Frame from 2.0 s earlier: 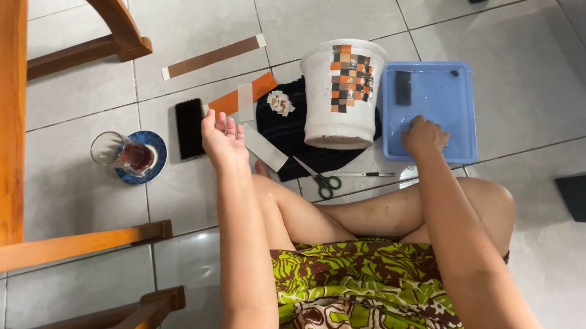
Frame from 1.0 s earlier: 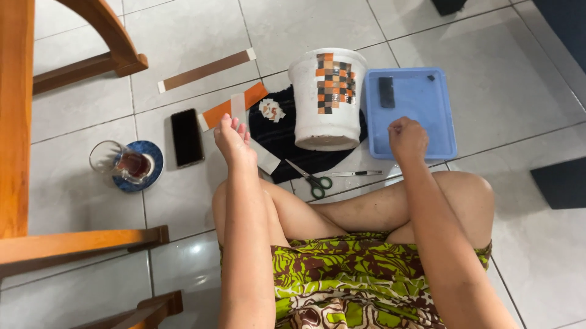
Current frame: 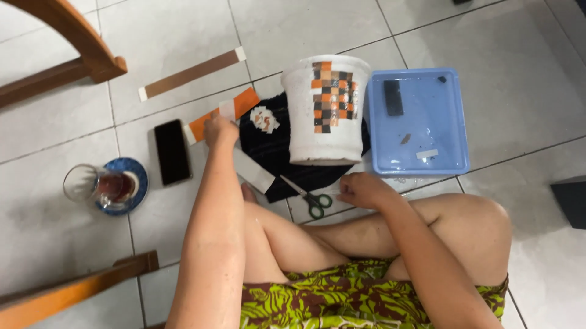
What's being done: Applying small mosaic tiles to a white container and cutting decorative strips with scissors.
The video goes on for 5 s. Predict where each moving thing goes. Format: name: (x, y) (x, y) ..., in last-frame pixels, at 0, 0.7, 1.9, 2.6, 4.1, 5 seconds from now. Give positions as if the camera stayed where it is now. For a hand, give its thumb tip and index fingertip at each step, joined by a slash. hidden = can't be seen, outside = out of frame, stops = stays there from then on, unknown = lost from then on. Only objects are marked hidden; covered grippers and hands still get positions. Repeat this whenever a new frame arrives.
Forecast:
short white paper strip: (227, 113) (228, 100) (264, 139) stops
black decal sheet: (393, 98) (393, 98) (392, 99) (409, 130) (344, 149) (344, 149)
left hand: (230, 122)/(217, 120) (217, 106)/(215, 106) (271, 111)/(275, 111) (236, 119)/(237, 123) (186, 126)/(170, 127) (203, 125)/(151, 122)
right hand: (341, 199)/(345, 195) (321, 206)/(326, 201) (395, 113)/(398, 116) (426, 130)/(423, 128) (362, 198)/(361, 193) (340, 208)/(339, 206)

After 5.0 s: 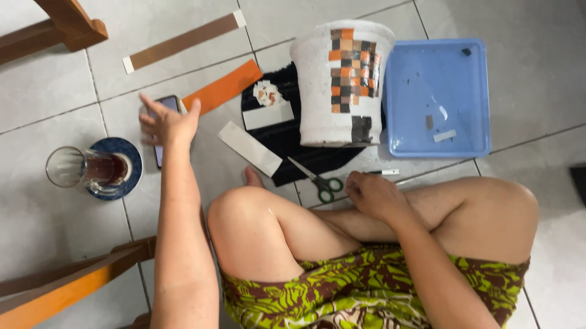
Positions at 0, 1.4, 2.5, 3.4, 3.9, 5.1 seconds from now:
slim metal craft knife: (374, 174) (402, 163) (391, 112) (384, 109) (400, 126) (386, 130)
left hand: (200, 100)/(142, 97) (297, 137)/(280, 117) (363, 125)/(328, 90) (365, 124)/(327, 92) (361, 126)/(327, 92) (357, 124)/(324, 94)
right hand: (351, 191)/(350, 189) (399, 173)/(407, 174) (406, 113)/(402, 106) (376, 112)/(391, 110) (403, 122)/(401, 120) (402, 127)/(401, 131)

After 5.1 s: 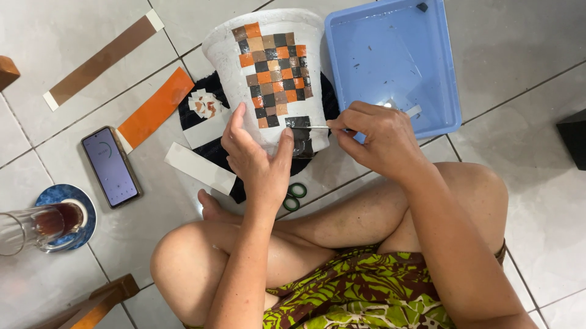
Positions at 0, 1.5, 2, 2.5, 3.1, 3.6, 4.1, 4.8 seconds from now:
slim metal craft knife: (331, 127) (348, 96) (347, 92) (337, 100) (330, 139) (326, 141) (326, 143) (322, 106)
left hand: (289, 133)/(242, 105) (292, 135)/(245, 103) (278, 129)/(254, 103) (306, 120)/(257, 69) (300, 106)/(256, 64) (307, 119)/(260, 66) (303, 119)/(255, 66) (303, 126)/(256, 65)
right hand: (340, 127)/(338, 134) (322, 107)/(330, 105) (326, 102)/(331, 95) (320, 107)/(323, 106) (333, 148)/(329, 133) (328, 148)/(323, 136) (329, 148)/(326, 141) (319, 110)/(320, 109)

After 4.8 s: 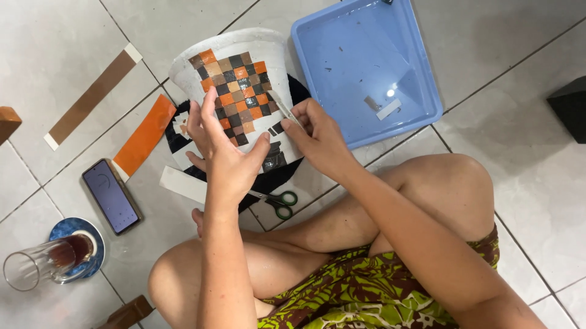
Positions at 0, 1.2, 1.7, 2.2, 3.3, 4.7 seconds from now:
slim metal craft knife: (290, 116) (296, 154) (305, 168) (303, 115) (314, 112) (302, 145)
small black mosaic tile: (278, 128) (283, 126) (283, 126) (283, 128) (288, 120) (273, 125)
left hand: (271, 139)/(214, 88) (276, 128)/(216, 89) (272, 130)/(214, 90) (273, 135)/(216, 87) (279, 130)/(289, 130) (282, 120)/(250, 92)
right hand: (287, 121)/(290, 120) (297, 158)/(297, 153) (307, 173)/(309, 171) (290, 122)/(299, 122) (299, 114)/(307, 120) (308, 152)/(301, 142)

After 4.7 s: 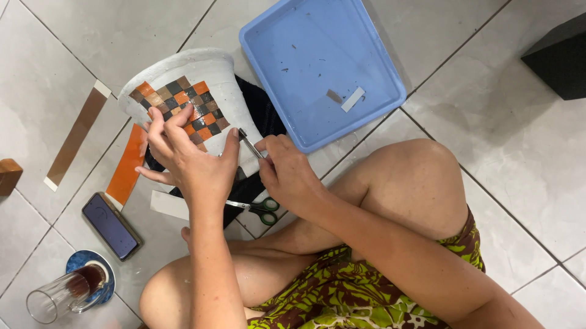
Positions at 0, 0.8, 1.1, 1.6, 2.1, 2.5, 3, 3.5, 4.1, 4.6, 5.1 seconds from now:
slim metal craft knife: (259, 155) (259, 127) (276, 141) (267, 130) (260, 122) stops
small black mosaic tile: (241, 133) (241, 133) (241, 133) (244, 132) (235, 132) (228, 135) (226, 136) (222, 138) (217, 140) (216, 141) (209, 141)
left hand: (233, 135)/(193, 114) (216, 134)/(190, 116) (209, 136)/(192, 113) (219, 160)/(161, 133) (215, 164)/(159, 134) (215, 161)/(158, 134) (210, 140)/(157, 134) (211, 143)/(155, 134) (206, 150)/(159, 135) (207, 149)/(159, 135) (198, 149)/(161, 135)
right hand: (266, 161)/(258, 152) (242, 132)/(243, 127) (252, 137)/(255, 138) (238, 136)/(248, 128) (232, 131)/(246, 122) (222, 137)/(245, 117) (222, 138)/(245, 114) (228, 128)/(244, 115) (223, 139)/(241, 121) (223, 136)/(241, 121) (229, 123)/(244, 118)

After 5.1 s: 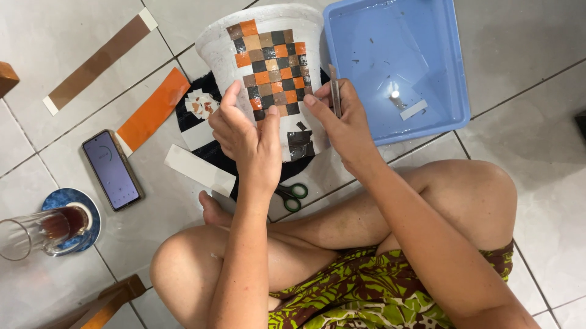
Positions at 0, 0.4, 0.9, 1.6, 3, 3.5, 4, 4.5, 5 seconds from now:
slim metal craft knife: (336, 100) (344, 97) (333, 104) (352, 117) (386, 83) (334, 109) (337, 105) stops
left hand: (274, 112)/(238, 86) (259, 107)/(234, 88) (285, 131)/(235, 92) (280, 132)/(242, 95) (242, 128)/(208, 104) (288, 136)/(222, 90) (292, 133)/(236, 86) (291, 131)/(237, 87) (303, 143)/(237, 86)
right hand: (309, 95)/(319, 94) (317, 86)/(318, 84) (298, 116)/(307, 105) (340, 124)/(328, 118) (380, 97)/(388, 95) (298, 126)/(317, 114) (299, 123)/(317, 109) (305, 124)/(322, 105) (312, 117)/(324, 105)

